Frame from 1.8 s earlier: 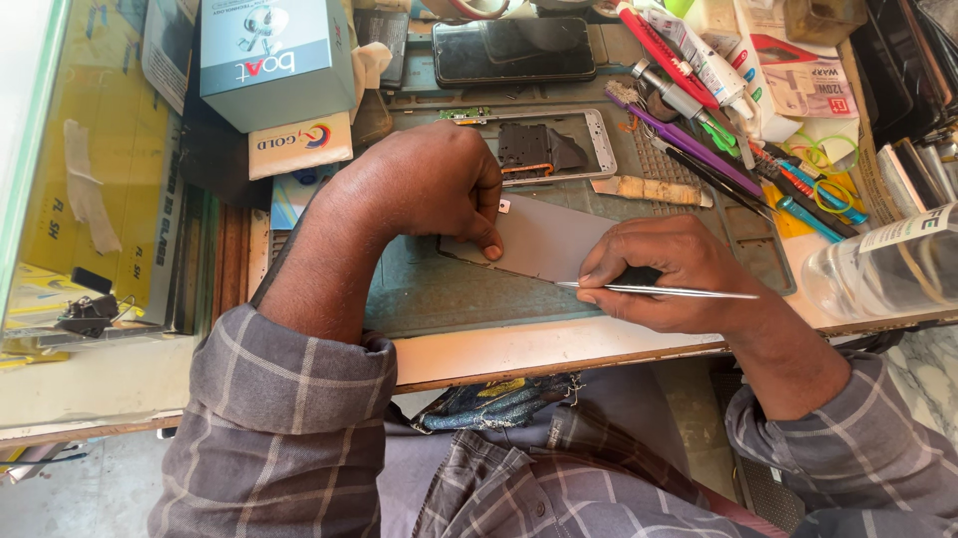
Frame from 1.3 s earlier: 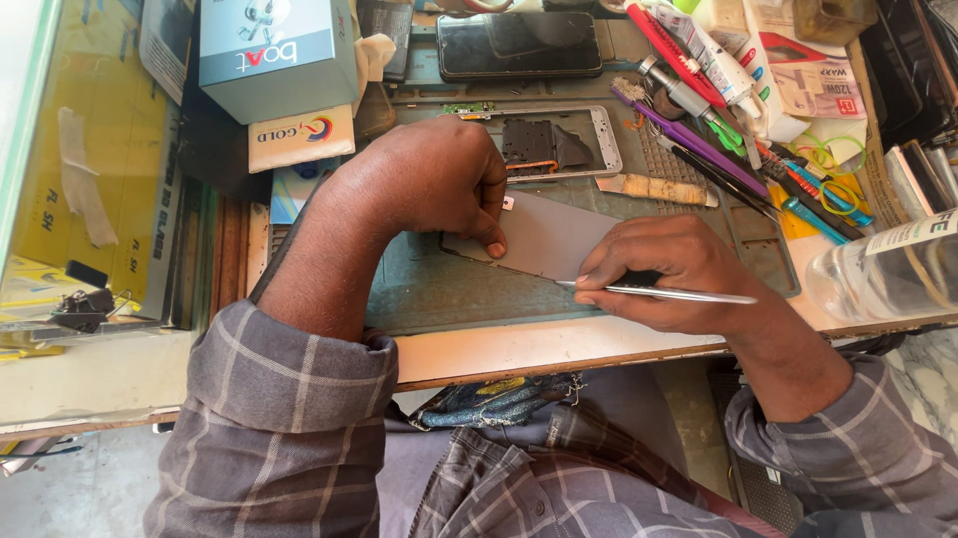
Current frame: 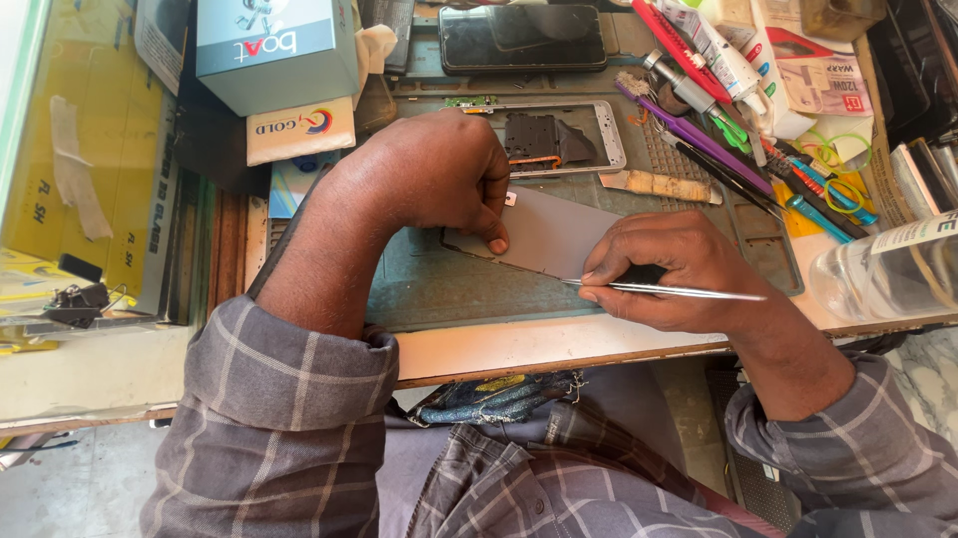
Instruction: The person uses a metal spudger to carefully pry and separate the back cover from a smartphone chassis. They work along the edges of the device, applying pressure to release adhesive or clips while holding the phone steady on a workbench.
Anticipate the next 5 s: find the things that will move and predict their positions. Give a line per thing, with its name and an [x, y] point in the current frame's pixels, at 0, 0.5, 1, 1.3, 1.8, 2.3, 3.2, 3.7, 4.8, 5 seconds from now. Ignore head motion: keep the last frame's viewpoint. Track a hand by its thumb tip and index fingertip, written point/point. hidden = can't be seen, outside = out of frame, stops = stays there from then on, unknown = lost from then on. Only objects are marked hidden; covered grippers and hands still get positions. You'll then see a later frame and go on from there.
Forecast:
right hand: [593, 301]/[605, 288] [589, 300]/[606, 286] [582, 302]/[594, 288] [586, 294]/[605, 281] [585, 302]/[597, 288] [585, 297]/[604, 283] [578, 305]/[584, 290] [585, 302]/[601, 289] stops

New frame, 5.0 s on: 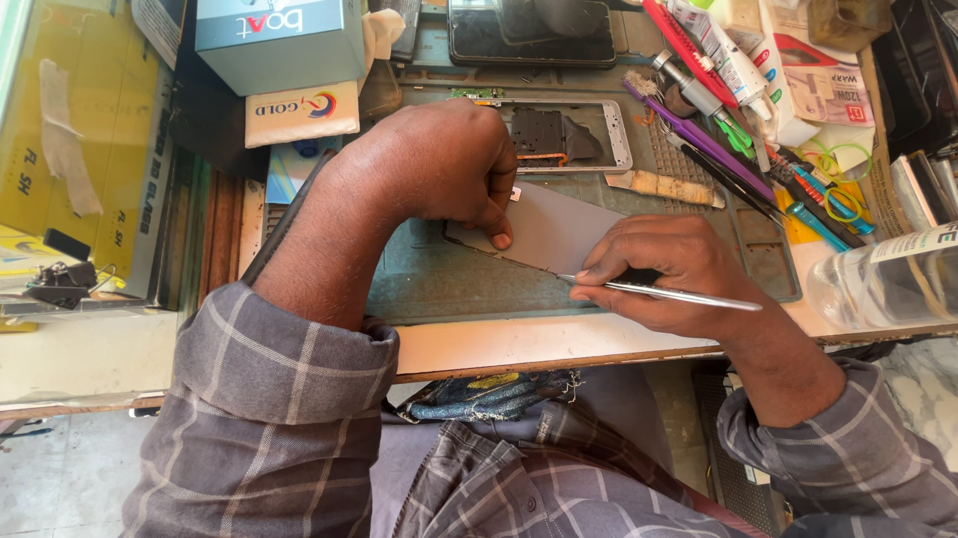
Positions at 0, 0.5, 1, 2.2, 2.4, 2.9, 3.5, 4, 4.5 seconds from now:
metal tweezers: [660, 293] [660, 292] [658, 295] [653, 292] [659, 291] [654, 291] [663, 284] [669, 288] [706, 272]
left hand: [496, 247]/[487, 210] [497, 246]/[488, 210] [497, 247]/[487, 208] [494, 246]/[485, 209] [493, 248]/[485, 208] [494, 247]/[484, 209] [497, 247]/[493, 212] [556, 268]/[552, 246] [545, 328]/[550, 314]
right hand: [582, 301]/[600, 287] [582, 303]/[597, 284] [576, 303]/[590, 285] [575, 304]/[589, 285] [577, 302]/[591, 284] [576, 304]/[589, 286] [582, 291]/[598, 268] [591, 284]/[601, 263] [626, 267]/[637, 242]

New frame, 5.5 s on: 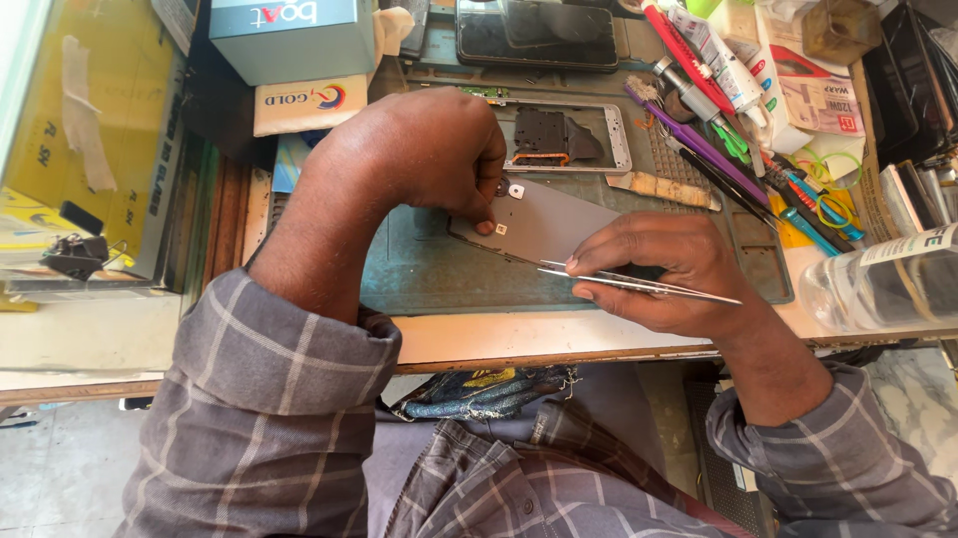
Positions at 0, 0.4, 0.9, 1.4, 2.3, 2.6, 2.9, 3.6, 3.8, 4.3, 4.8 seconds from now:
metal tweezers: [639, 284] [611, 281] [605, 281] [608, 319] [641, 327] [660, 334] [715, 310] [685, 269] [661, 271] [659, 272] [653, 278]
left hand: [480, 231]/[475, 202] [476, 229]/[475, 201] [475, 231]/[476, 202] [476, 234]/[475, 203] [519, 288]/[528, 258] [532, 363]/[535, 341] [547, 360]/[541, 350] [562, 265]/[549, 255] [498, 236]/[471, 221] [470, 232]/[452, 209] [472, 229]/[455, 206]
right hand: [583, 294]/[583, 271] [551, 292]/[558, 273] [555, 284]/[553, 273] [559, 332]/[557, 320] [589, 347]/[587, 325] [599, 360]/[600, 339] [669, 342]/[672, 316] [627, 275]/[633, 248] [604, 277]/[606, 259] [601, 284]/[597, 265] [599, 286]/[594, 272]

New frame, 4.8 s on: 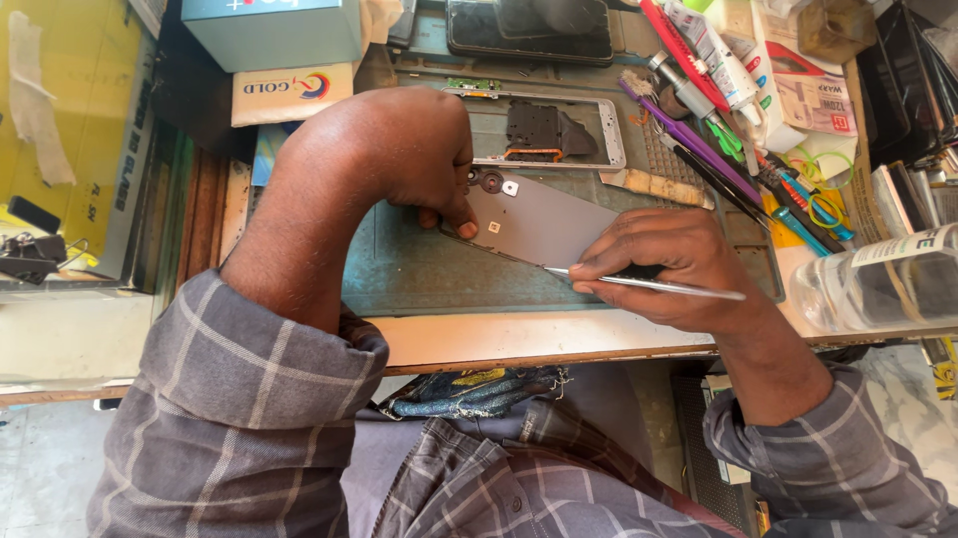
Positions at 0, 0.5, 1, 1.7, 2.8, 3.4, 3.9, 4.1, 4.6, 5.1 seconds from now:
right hand: [590, 290]/[585, 276] [587, 293]/[585, 279] [586, 291]/[589, 279] [583, 293]/[583, 280] [580, 286]/[586, 275] [571, 290]/[576, 274] stops

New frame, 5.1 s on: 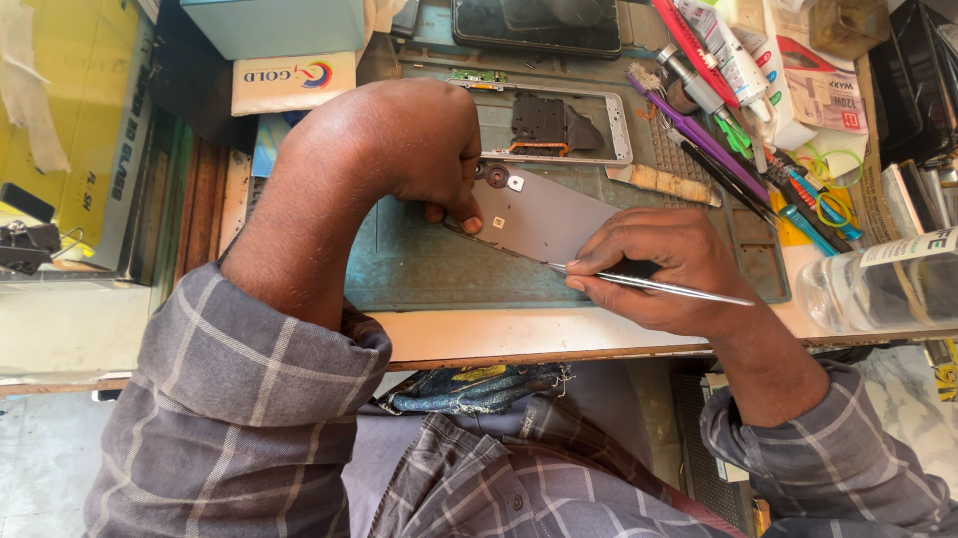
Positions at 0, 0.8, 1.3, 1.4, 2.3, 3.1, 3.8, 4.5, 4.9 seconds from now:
metal tweezers: [651, 284] [650, 288] [648, 287] [649, 287] [649, 266] [636, 214] [617, 213] [729, 189] [715, 172]
left hand: [466, 228]/[446, 203] [469, 227]/[448, 200] [468, 229]/[449, 204] [468, 229]/[449, 204] [465, 229]/[447, 203] [461, 226]/[444, 204] [468, 228]/[448, 202] [556, 171]/[541, 174] [556, 344]/[571, 337]
right hand: [578, 284]/[587, 275] [569, 289]/[579, 276] [572, 290]/[581, 277] [566, 291]/[578, 277] [572, 268]/[579, 250] [577, 230]/[560, 203] [560, 223]/[546, 204] [660, 184]/[659, 153] [653, 158]/[653, 134]

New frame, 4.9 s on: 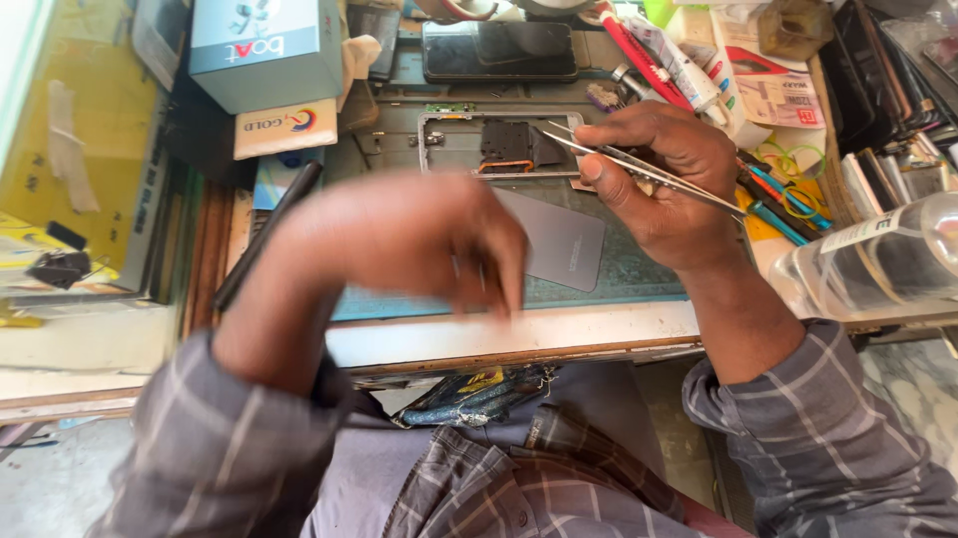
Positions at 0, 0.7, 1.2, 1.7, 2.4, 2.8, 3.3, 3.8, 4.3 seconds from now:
metal tweezers: [641, 169] [636, 216] [635, 234] [619, 244] [608, 290] [605, 292] [574, 298] [597, 253] [587, 259]
left hand: [503, 331]/[518, 324] outside outside [657, 508]/[641, 464] [522, 308]/[511, 238] [502, 302]/[484, 290] [471, 268]/[443, 254] [429, 263]/[413, 238] [430, 268]/[400, 263]
right hand: [585, 162]/[583, 141] [567, 213]/[567, 183] [565, 232]/[566, 201] [554, 240]/[553, 210] [548, 292]/[550, 271] [545, 321]/[531, 294] [586, 270]/[537, 268] [583, 268]/[553, 250] [576, 277]/[559, 264]

